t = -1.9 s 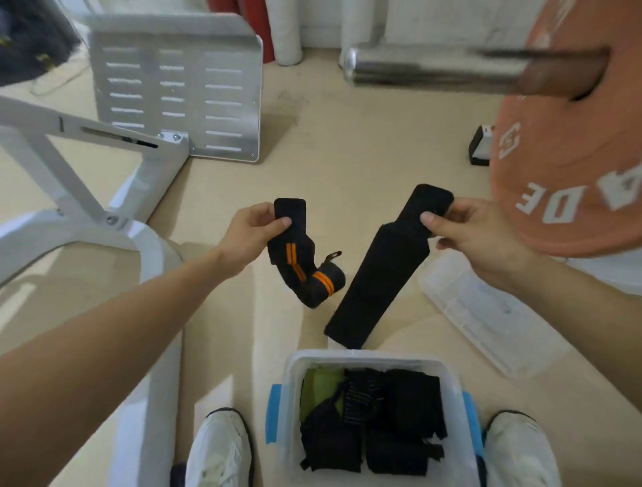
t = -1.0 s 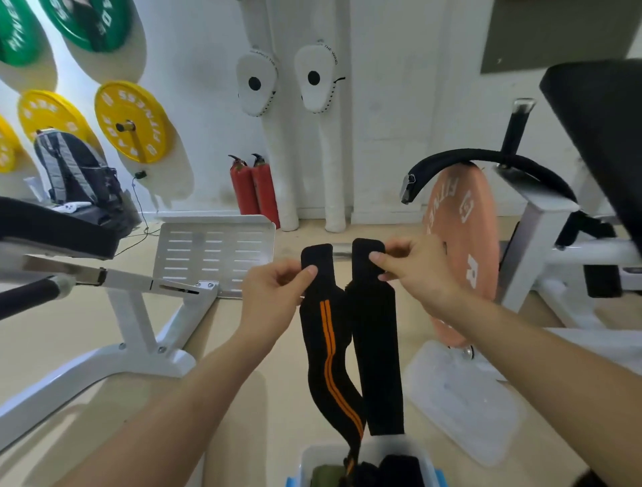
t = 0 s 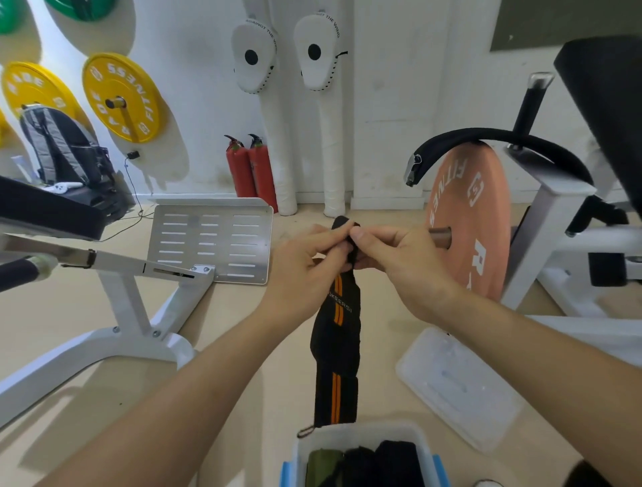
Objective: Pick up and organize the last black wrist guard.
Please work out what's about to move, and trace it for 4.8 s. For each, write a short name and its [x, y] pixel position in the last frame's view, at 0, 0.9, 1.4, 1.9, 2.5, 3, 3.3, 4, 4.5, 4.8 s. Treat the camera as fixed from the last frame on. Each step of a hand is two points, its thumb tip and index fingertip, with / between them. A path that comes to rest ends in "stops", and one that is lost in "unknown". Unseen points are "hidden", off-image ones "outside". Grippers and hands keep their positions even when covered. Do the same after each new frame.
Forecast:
black wrist wrap with orange stripes: [337, 321] [353, 314] [358, 313] [352, 312] [331, 288] [344, 300] [343, 288] [362, 304] [355, 298] [352, 294]
plain black wrist wrap: [341, 326] [341, 340] [351, 339] [347, 338] [327, 304] [350, 321] [351, 309] [362, 314] [357, 307] [354, 309]
left hand: [341, 238]/[356, 219] [340, 245]/[323, 221] [355, 260]/[346, 234] [340, 259]/[331, 256] [340, 244]/[345, 236] [349, 266]/[338, 221] [349, 255]/[335, 225] [352, 243]/[353, 239] [353, 255]/[345, 229] [351, 253]/[332, 203]
right hand: [353, 233]/[342, 236] [356, 265]/[349, 207] [357, 272]/[348, 249] [350, 267]/[356, 243] [340, 265]/[340, 227] [359, 269]/[348, 244] [359, 247]/[351, 224] [368, 255]/[364, 229] [364, 253]/[356, 215] [360, 235]/[355, 208]

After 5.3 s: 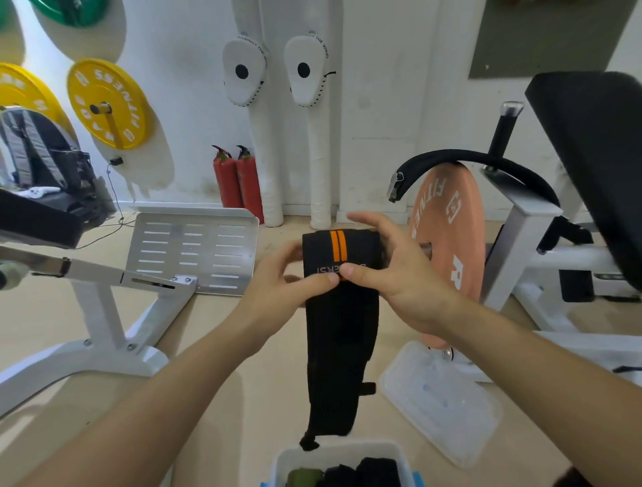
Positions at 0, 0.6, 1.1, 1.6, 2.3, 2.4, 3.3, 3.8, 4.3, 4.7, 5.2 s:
black wrist wrap with orange stripes: [340, 306] [332, 311] [348, 310] [339, 310] [335, 313] [332, 307] [340, 303] [331, 295] [340, 295] [340, 277] [330, 281]
plain black wrist wrap: [340, 321] [336, 326] [354, 331] [346, 331] [337, 333] [332, 328] [341, 318] [333, 310] [341, 310] [341, 292] [330, 296]
left hand: [337, 275]/[330, 241] [321, 251]/[318, 244] [336, 273]/[323, 224] [324, 280]/[328, 246] [319, 246]/[326, 244] [324, 253]/[327, 244] [328, 246]/[331, 241] [316, 237]/[318, 230] [342, 265]/[322, 216] [342, 268]/[316, 224] [329, 266]/[309, 229]
right hand: [340, 269]/[343, 223] [330, 281]/[323, 238] [339, 274]/[333, 234] [347, 235]/[326, 241] [338, 279]/[338, 249] [337, 286]/[336, 254] [348, 270]/[350, 232] [336, 280]/[335, 226] [342, 241]/[334, 228] [336, 251]/[345, 214] [363, 230]/[332, 232]

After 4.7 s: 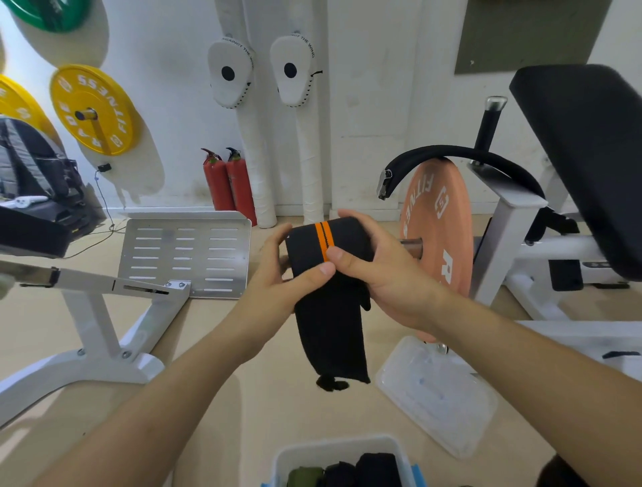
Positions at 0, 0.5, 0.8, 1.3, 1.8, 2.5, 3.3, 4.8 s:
black wrist wrap with orange stripes: [329, 276] [319, 281] [329, 287] [316, 288] [313, 281] [329, 277] [333, 273] [343, 439]
plain black wrist wrap: [331, 291] [320, 296] [330, 300] [316, 298] [313, 288] [331, 282] [333, 273] [343, 439]
left hand: [330, 267]/[304, 224] [318, 265]/[297, 230] [330, 284]/[315, 230] [316, 246]/[312, 251] [323, 259]/[307, 227] [319, 234]/[317, 233] [329, 267]/[317, 228] [339, 452]/[335, 410]
right hand: [324, 251]/[333, 214] [350, 229]/[320, 232] [344, 238]/[328, 241] [326, 265]/[318, 237] [331, 234]/[325, 205] [324, 251]/[329, 221] [339, 240]/[327, 244] [353, 452]/[345, 423]

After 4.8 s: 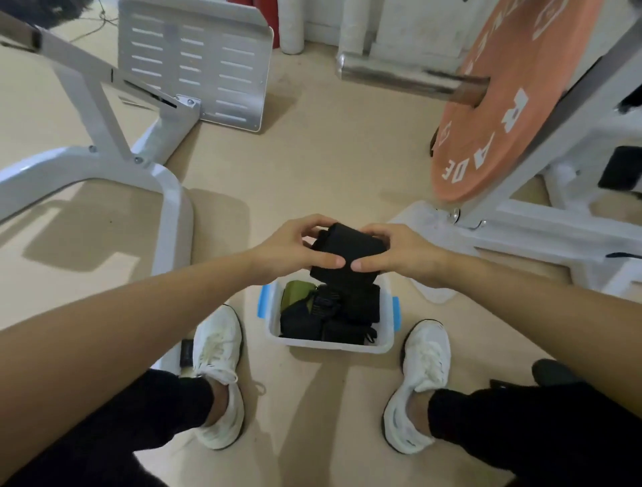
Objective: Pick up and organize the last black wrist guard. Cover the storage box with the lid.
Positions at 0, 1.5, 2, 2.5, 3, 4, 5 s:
black wrist wrap with orange stripes: [346, 255] [330, 298] stops
plain black wrist wrap: [346, 255] [330, 298] stops
clear plastic lid with blue handle: [431, 246] [431, 246] [431, 246] [431, 246] [431, 246] [428, 245] [386, 260]
left hand: [341, 263]/[343, 232] [337, 291]/[321, 281] [330, 312]/[331, 288] [323, 315]/[327, 287] [271, 301]/[271, 290] [345, 306]/[337, 307] [368, 306]/[369, 285]
right hand: [353, 266]/[349, 245] [360, 325]/[367, 292] [360, 325]/[366, 291] [361, 331]/[366, 291] [382, 314]/[390, 296] [453, 277]/[460, 273] [407, 311]/[394, 306]

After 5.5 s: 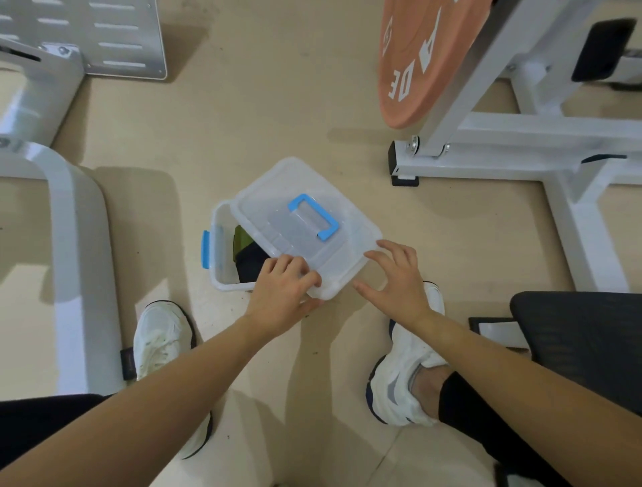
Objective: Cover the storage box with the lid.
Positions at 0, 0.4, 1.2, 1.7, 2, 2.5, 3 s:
clear plastic lid with blue handle: [306, 226] [304, 233] [277, 238] stops
left hand: [317, 303]/[311, 285] [304, 275]/[308, 259] [225, 257]/[211, 230] [227, 264]/[196, 243] [225, 263]/[203, 243] [220, 262]/[203, 240] [213, 257]/[213, 243]
right hand: [352, 281]/[365, 256] [342, 284]/[361, 241] [332, 252]/[340, 216] [341, 252]/[358, 236] [341, 252]/[358, 234] [343, 252]/[352, 234] [342, 265]/[354, 237]

